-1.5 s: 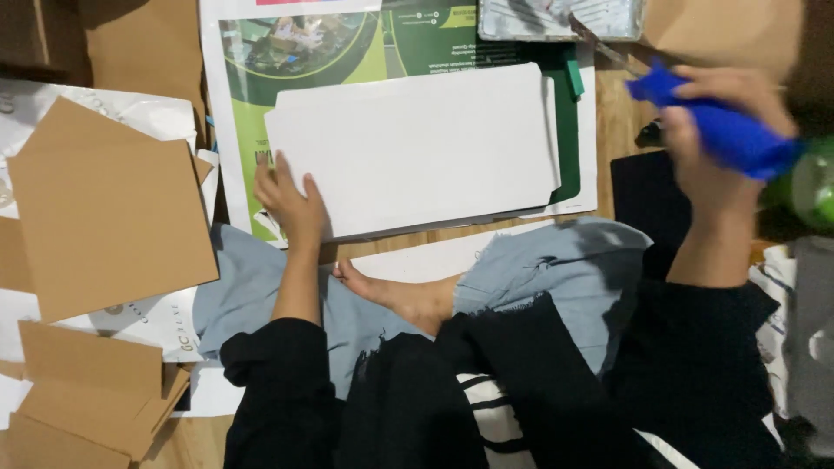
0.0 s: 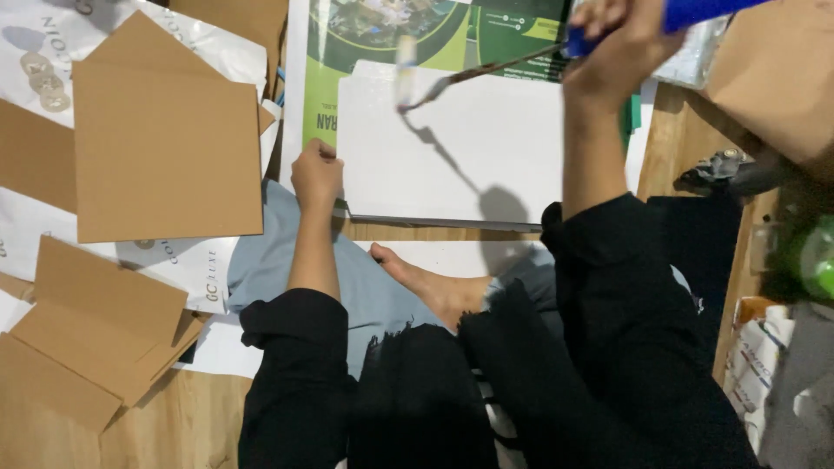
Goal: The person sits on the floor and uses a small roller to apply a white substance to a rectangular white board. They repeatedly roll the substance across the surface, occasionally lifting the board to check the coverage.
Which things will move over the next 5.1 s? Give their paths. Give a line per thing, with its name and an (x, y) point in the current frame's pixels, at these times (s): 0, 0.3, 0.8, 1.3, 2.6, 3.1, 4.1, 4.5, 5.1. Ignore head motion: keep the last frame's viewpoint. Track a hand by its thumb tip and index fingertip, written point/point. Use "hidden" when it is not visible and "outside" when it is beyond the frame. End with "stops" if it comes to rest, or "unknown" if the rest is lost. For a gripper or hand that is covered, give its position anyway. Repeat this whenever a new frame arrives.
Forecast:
small paint roller with blue handle: (571, 46) (737, 105) (796, 163) (556, 194) (809, 261) (799, 226) (586, 217) (649, 239) (518, 227)
left hand: (331, 164)/(333, 158) (330, 161)/(330, 165) (332, 159)/(330, 162) (328, 158)/(325, 157) (327, 159)/(326, 161) (328, 160)/(326, 162) (327, 160)/(324, 160) (323, 173)/(333, 171) (281, 151)/(277, 121)
right hand: outside/(627, 5) outside/(818, 76) outside (604, 153)/(607, 171) outside outside (645, 188)/(650, 198) (715, 219)/(704, 240) (567, 190)/(573, 208)

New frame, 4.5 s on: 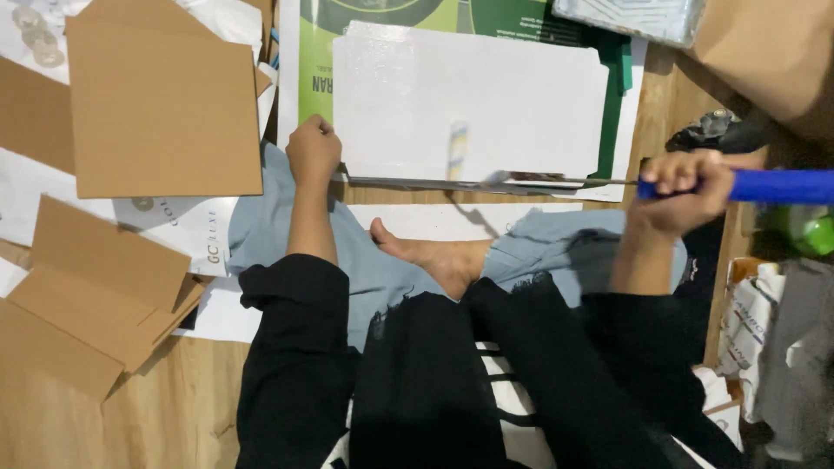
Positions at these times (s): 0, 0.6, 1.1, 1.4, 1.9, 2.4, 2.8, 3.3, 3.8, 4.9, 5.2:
small paint roller with blue handle: (641, 185) (515, 167) (455, 138) (466, 99) (445, 45) (548, 105) (484, 133) (700, 157) (592, 172) (763, 123) (791, 115)
left hand: (319, 141)/(330, 139) (278, 114)/(274, 82) (251, 105)/(243, 79) (244, 106)/(236, 81) (254, 107)/(245, 85) (274, 102)/(284, 96) (284, 101)/(299, 102) (313, 100)/(314, 107) (323, 107)/(315, 98) (320, 119)/(326, 121) (317, 113)/(324, 123)
right hand: (704, 159)/(694, 181) (561, 125)/(568, 142) (498, 88)/(511, 106) (512, 41)/(529, 49) outside (611, 48)/(614, 56) (534, 81)/(544, 98) (782, 115)/(764, 148) (640, 129)/(656, 144) unknown

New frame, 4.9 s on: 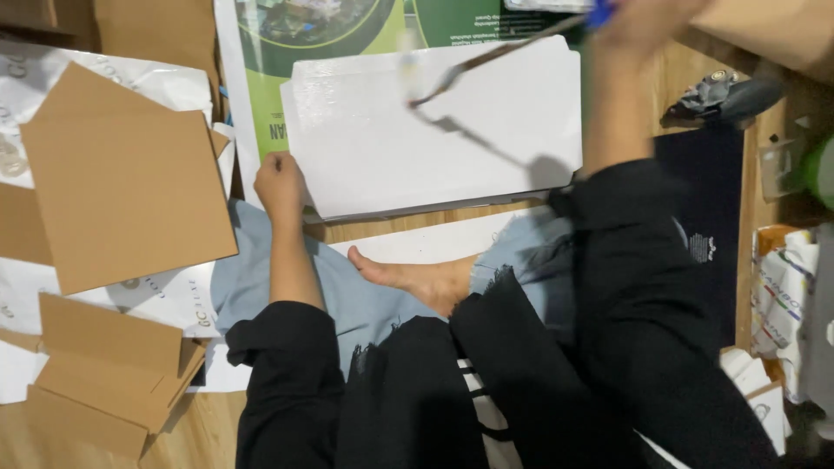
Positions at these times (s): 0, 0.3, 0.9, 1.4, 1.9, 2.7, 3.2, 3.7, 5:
small paint roller with blue handle: (767, 81) (805, 61) (816, 110) (774, 159) (773, 172) (793, 147) (680, 180) (727, 98) (676, 112)
left hand: (283, 160)/(291, 159) (279, 154)/(289, 162) (284, 153)/(290, 158) (287, 154)/(290, 155) (285, 154)/(287, 154) (285, 154)/(286, 156) (278, 152)/(293, 156) (295, 158)/(297, 144) unknown

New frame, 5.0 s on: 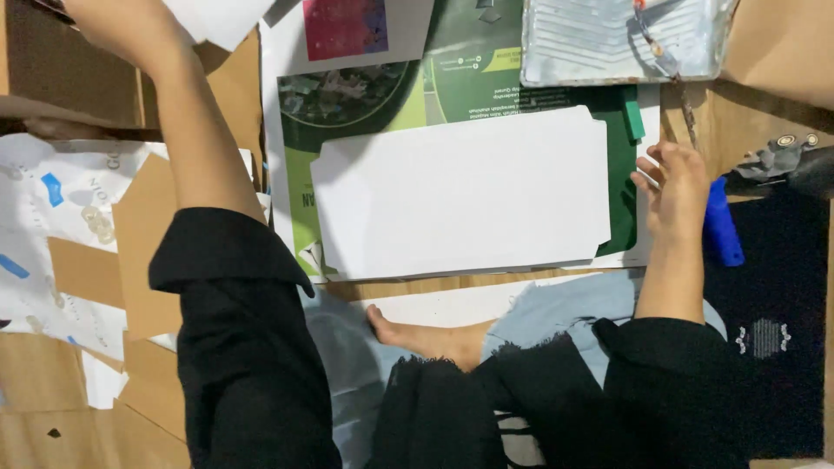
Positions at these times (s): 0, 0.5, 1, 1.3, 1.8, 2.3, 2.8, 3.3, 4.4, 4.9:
small paint roller with blue handle: (706, 182) (706, 182) (719, 187) (756, 173) (606, 112) (614, 44) (596, 173) (717, 251) hidden (817, 89)
white sheet with notched corners: hidden (239, 43) (231, 50) (214, 58) hidden hidden hidden hidden hidden hidden
right hand: (667, 145)/(665, 146) (661, 150)/(650, 154) (760, 197)/(718, 199) (832, 212)/(784, 199) (587, 139)/(592, 120) (595, 34)/(602, 25) (599, 193)/(603, 182) outside/(827, 216) unknown

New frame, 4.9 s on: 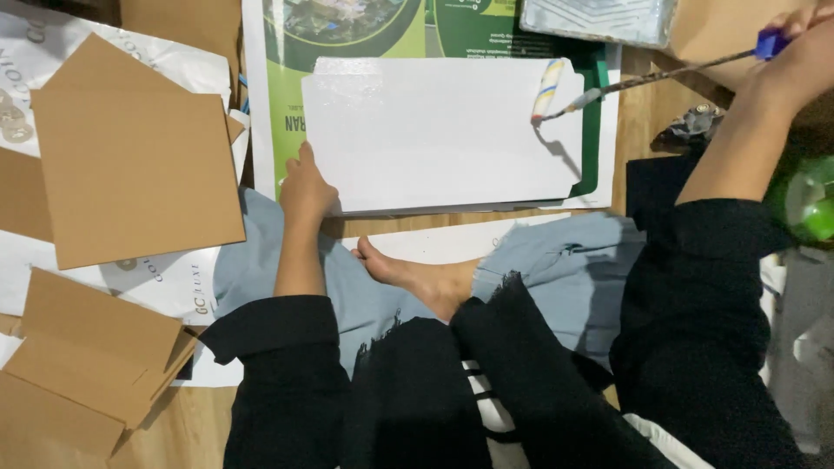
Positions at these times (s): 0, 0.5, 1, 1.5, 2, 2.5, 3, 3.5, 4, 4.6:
small paint roller with blue handle: (753, 52) (629, 53) (783, 100) (771, 148) (639, 164) (517, 179) (443, 178) (425, 146) (447, 101) (442, 60)
left hand: (322, 185)/(304, 144) (326, 185)/(301, 138) (329, 188)/(303, 138) (326, 185)/(301, 136) (321, 184)/(301, 135) (301, 173)/(294, 154) (240, 155)/(244, 130) (212, 147)/(230, 128) (213, 152)/(237, 132) (233, 139)/(266, 131)
right hand: (833, 2)/(811, 24) (703, 18)/(696, 34) outside outside (692, 123)/(709, 135) (563, 133)/(590, 140) (472, 126)/(503, 131) (451, 83)/(478, 88) (485, 30)/(509, 45) outside

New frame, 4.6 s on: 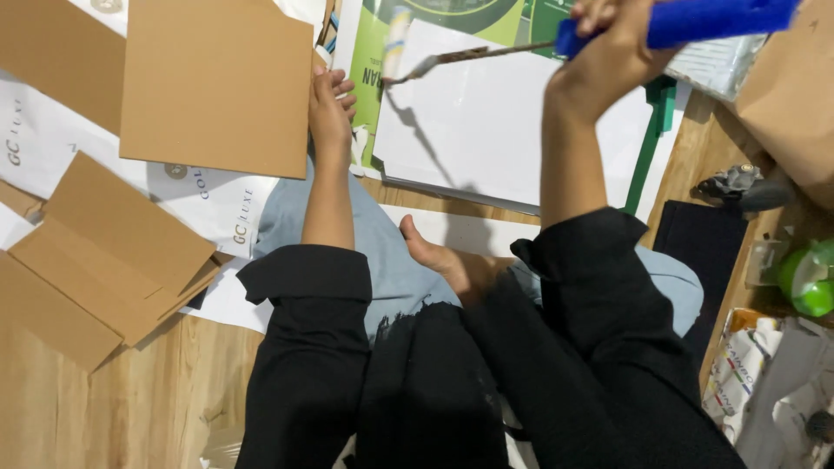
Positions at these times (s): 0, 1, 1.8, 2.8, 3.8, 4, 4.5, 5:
small paint roller with blue handle: (566, 42) (678, 160) (607, 222) (747, 252) (800, 235) (811, 254) (742, 212) (760, 222)
left hand: (315, 70)/(343, 73) (312, 69)/(353, 73) (364, 75)/(375, 82) (370, 96)/(369, 103) (379, 96)/(378, 104) (380, 93)/(377, 103) (377, 95)/(370, 96) (380, 97)/(375, 102)
right hand: outside (743, 116)/(770, 130) (668, 199)/(689, 214) (817, 246)/(816, 259) outside outside (769, 241)/(759, 252) (790, 235)/(791, 247)

